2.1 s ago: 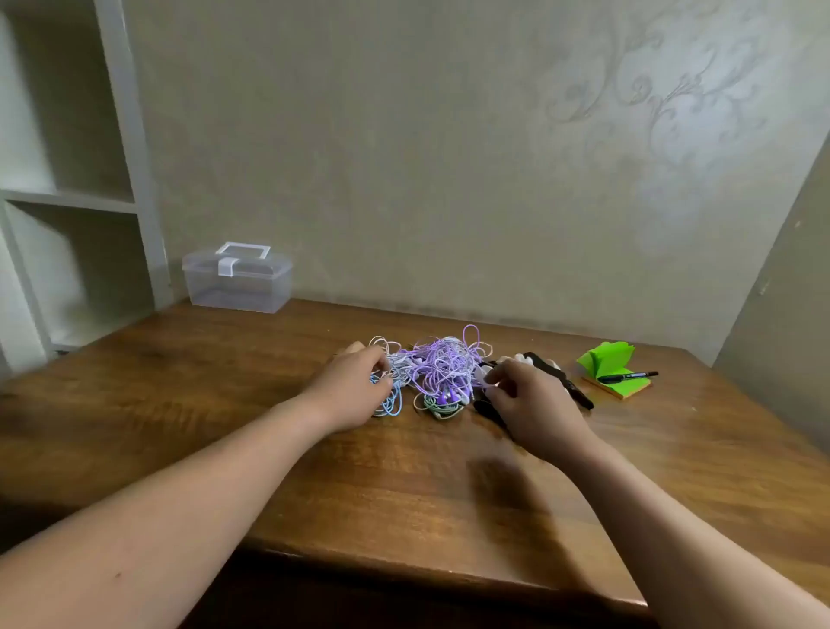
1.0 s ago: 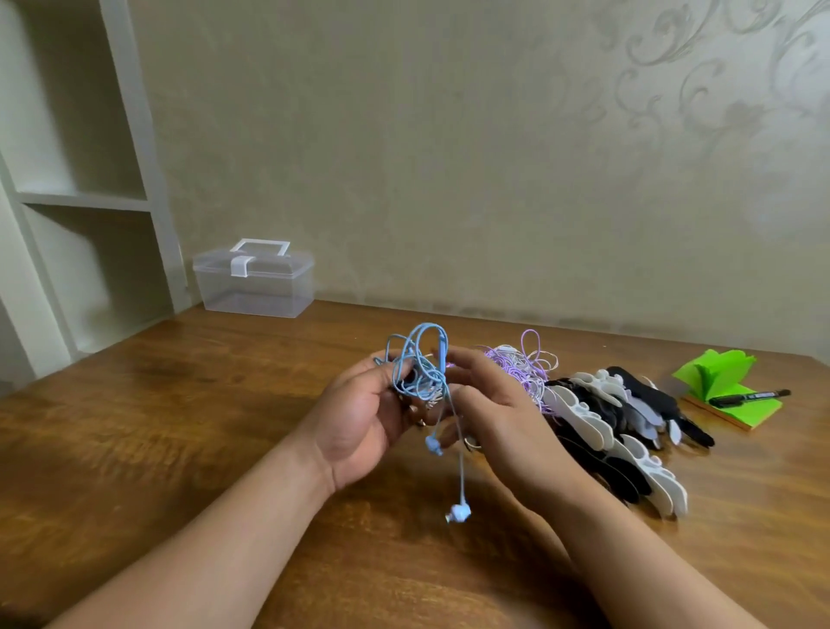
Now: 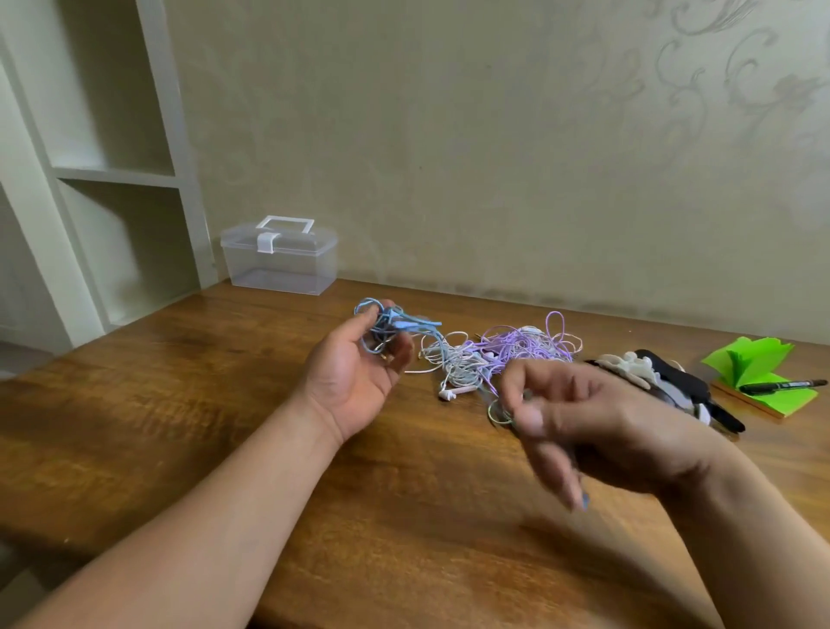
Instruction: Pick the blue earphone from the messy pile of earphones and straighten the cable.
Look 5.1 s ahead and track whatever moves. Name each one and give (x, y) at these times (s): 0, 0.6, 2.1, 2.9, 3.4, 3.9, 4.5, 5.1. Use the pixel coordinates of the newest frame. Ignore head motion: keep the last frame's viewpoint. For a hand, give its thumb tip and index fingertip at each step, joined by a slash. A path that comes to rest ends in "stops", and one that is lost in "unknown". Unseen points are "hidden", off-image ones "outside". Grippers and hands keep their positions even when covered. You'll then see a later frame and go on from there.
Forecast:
blue earphones: (389, 324) (459, 351) (408, 355) (569, 432) (456, 422) (479, 428) (622, 328) (509, 340)
left hand: (383, 307)/(398, 307) (444, 330)/(467, 327) (400, 333)/(403, 337) (386, 310)/(373, 298) (488, 346)/(497, 379) (514, 387)/(512, 406) (421, 368)/(393, 382) (431, 333)/(425, 294)
right hand: (510, 419)/(515, 413) (481, 362)/(479, 349) (607, 324)/(594, 368) (735, 261)/(710, 285) (544, 309)/(526, 352) (536, 335)/(536, 344) (695, 305)/(704, 311) (517, 344)/(505, 368)

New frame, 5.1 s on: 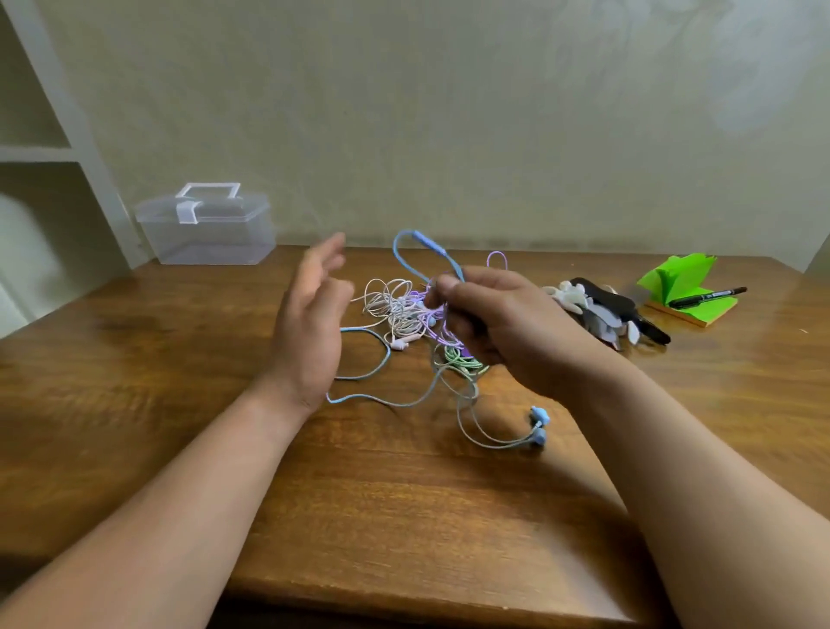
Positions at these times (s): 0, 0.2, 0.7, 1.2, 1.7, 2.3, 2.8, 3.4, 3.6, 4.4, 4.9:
blue earphones: (434, 279) (395, 381) (387, 368) (399, 290) (424, 396) (387, 394) (379, 399) (420, 359) (425, 348) (417, 357) (425, 291)
left hand: (354, 281)/(349, 243) (400, 283)/(423, 295) (422, 302)/(430, 309) (393, 299)/(361, 361) (420, 298)/(431, 260) (409, 300)/(421, 324) (445, 308)/(433, 330) (448, 286)/(469, 305) (445, 283)/(474, 296) (438, 269)/(453, 236) (426, 296)/(456, 263)
right hand: (443, 282)/(432, 307) (427, 295)/(406, 331) (434, 297)/(437, 334) (490, 249)/(484, 274) (469, 262)/(418, 297) (474, 262)/(457, 302) (463, 226)/(478, 271) (468, 255)/(472, 276) (467, 253)/(472, 277) (463, 265)/(463, 275) (465, 290)/(461, 295)

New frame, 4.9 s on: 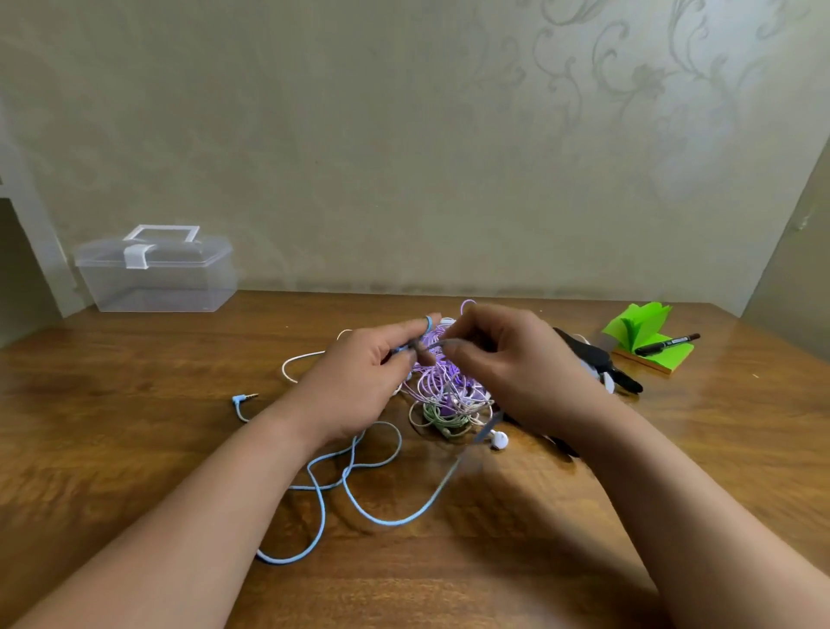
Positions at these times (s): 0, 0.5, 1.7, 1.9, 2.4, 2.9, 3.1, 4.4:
blue earphones: (409, 348) (437, 323) (433, 315) (416, 305) (438, 343) (408, 297) (407, 301) (399, 302)
left hand: (409, 352)/(440, 317) (437, 353)/(470, 316) (441, 343)/(463, 308) (418, 329)/(432, 288) (411, 378)/(444, 373) (403, 333)/(442, 294) (398, 329)/(424, 289) (403, 325)/(417, 292)
right hand: (451, 347)/(446, 353) (462, 322)/(458, 337) (449, 325)/(433, 338) (434, 359)/(414, 369) (446, 349)/(452, 357) (443, 334)/(433, 361) (425, 366)/(420, 387) (425, 364)/(397, 361)

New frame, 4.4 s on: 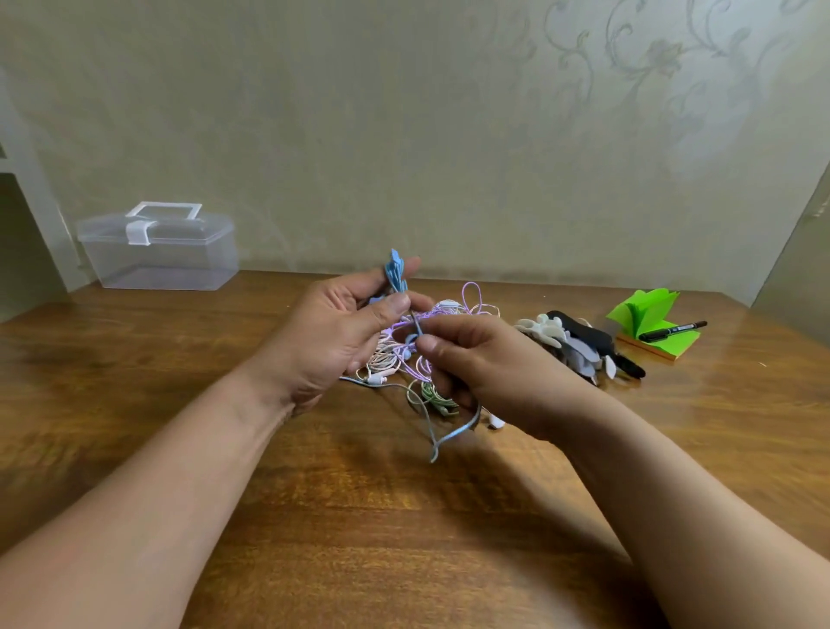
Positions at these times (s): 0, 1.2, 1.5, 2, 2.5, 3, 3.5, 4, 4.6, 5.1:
blue earphones: (396, 276) (409, 282) (423, 316) (442, 310) (403, 283) (449, 338) (400, 274) (444, 345) (400, 276) (426, 318)
left hand: (398, 299)/(414, 267) (407, 305)/(429, 287) (418, 341)/(414, 354) (425, 325)/(464, 334) (402, 299)/(422, 292) (436, 352)/(444, 382) (398, 285)/(422, 279) (440, 346)/(433, 389) (400, 288)/(419, 285) (433, 338)/(436, 361)
right hand: (420, 340)/(392, 336) (413, 347)/(427, 372) (443, 316)/(452, 339) (465, 297)/(450, 301) (415, 333)/(411, 357) (455, 296)/(463, 321) (427, 334)/(403, 350) (445, 321)/(462, 331) (419, 348)/(394, 349) (435, 322)/(441, 326)

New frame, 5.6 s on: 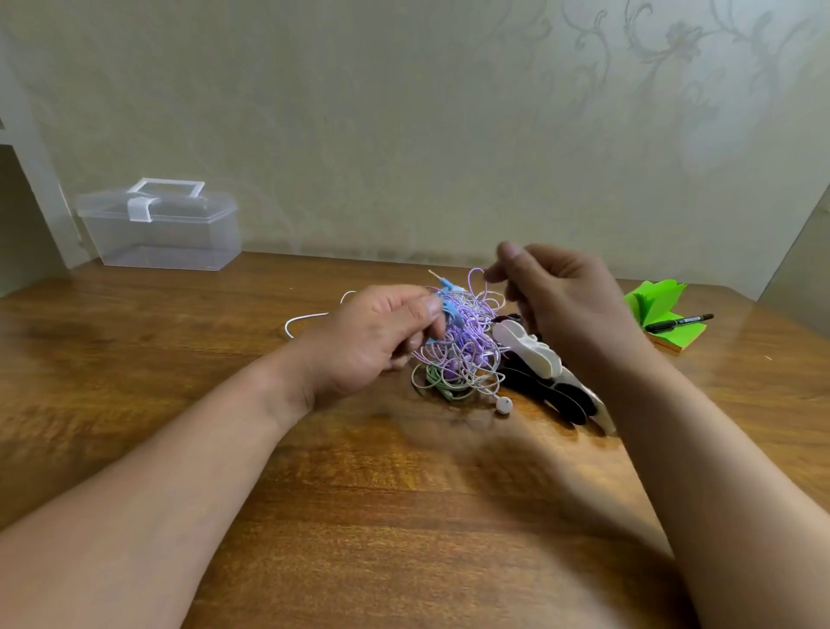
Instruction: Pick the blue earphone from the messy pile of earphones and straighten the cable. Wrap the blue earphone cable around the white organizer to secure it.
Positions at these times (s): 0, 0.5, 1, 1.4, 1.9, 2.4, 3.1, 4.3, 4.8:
blue earphones: (449, 305) (448, 321) (410, 288) (401, 281) (402, 281) (425, 287) (415, 281) (455, 283) (473, 296)
white cable organizer: (527, 348) (512, 335) (521, 269) (458, 296) (468, 313) (458, 316) (463, 299) (476, 301) (473, 266)
left hand: (432, 300)/(435, 339) (442, 312)/(437, 350) (400, 276)/(404, 304) (389, 269)/(396, 295) (389, 269)/(397, 299) (418, 281)/(422, 314) (395, 272)/(410, 299) (446, 288)/(432, 322) (483, 314)/(468, 326)
right hand: (506, 247)/(491, 284) (500, 344)/(516, 339) (522, 261)/(510, 276) (456, 283)/(448, 287) (464, 273)/(447, 294) (457, 276)/(462, 293) (455, 288)/(460, 321) (480, 244)/(477, 276) (499, 229)/(459, 235)

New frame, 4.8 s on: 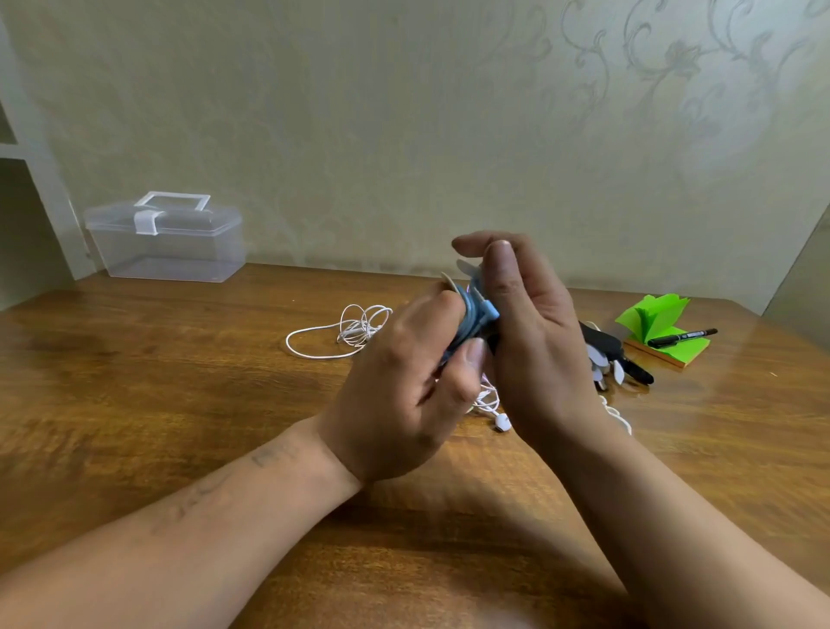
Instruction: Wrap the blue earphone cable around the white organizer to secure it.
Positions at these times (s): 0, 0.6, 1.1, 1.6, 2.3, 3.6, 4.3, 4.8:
blue earphones: (471, 315) (411, 287) (421, 325) (439, 338) (434, 319) (435, 297) (444, 287) (433, 318)
white cable organizer: (469, 288) (462, 305) (450, 300) (472, 312) (456, 326) (431, 312) (435, 299) (429, 336)
left hand: (481, 333)/(466, 346) (455, 304)/(457, 311) (432, 290)/(450, 328) (443, 311)/(455, 329) (428, 307)/(446, 333) (405, 291)/(433, 292) (415, 281)/(402, 272) (449, 345)/(448, 305)
right hand: (497, 249)/(458, 254) (439, 346)/(432, 292) (446, 299)/(444, 295) (447, 313)/(454, 322) (436, 318)/(454, 318) (458, 313)/(464, 322) (459, 311)/(472, 307) (459, 339)/(468, 329)

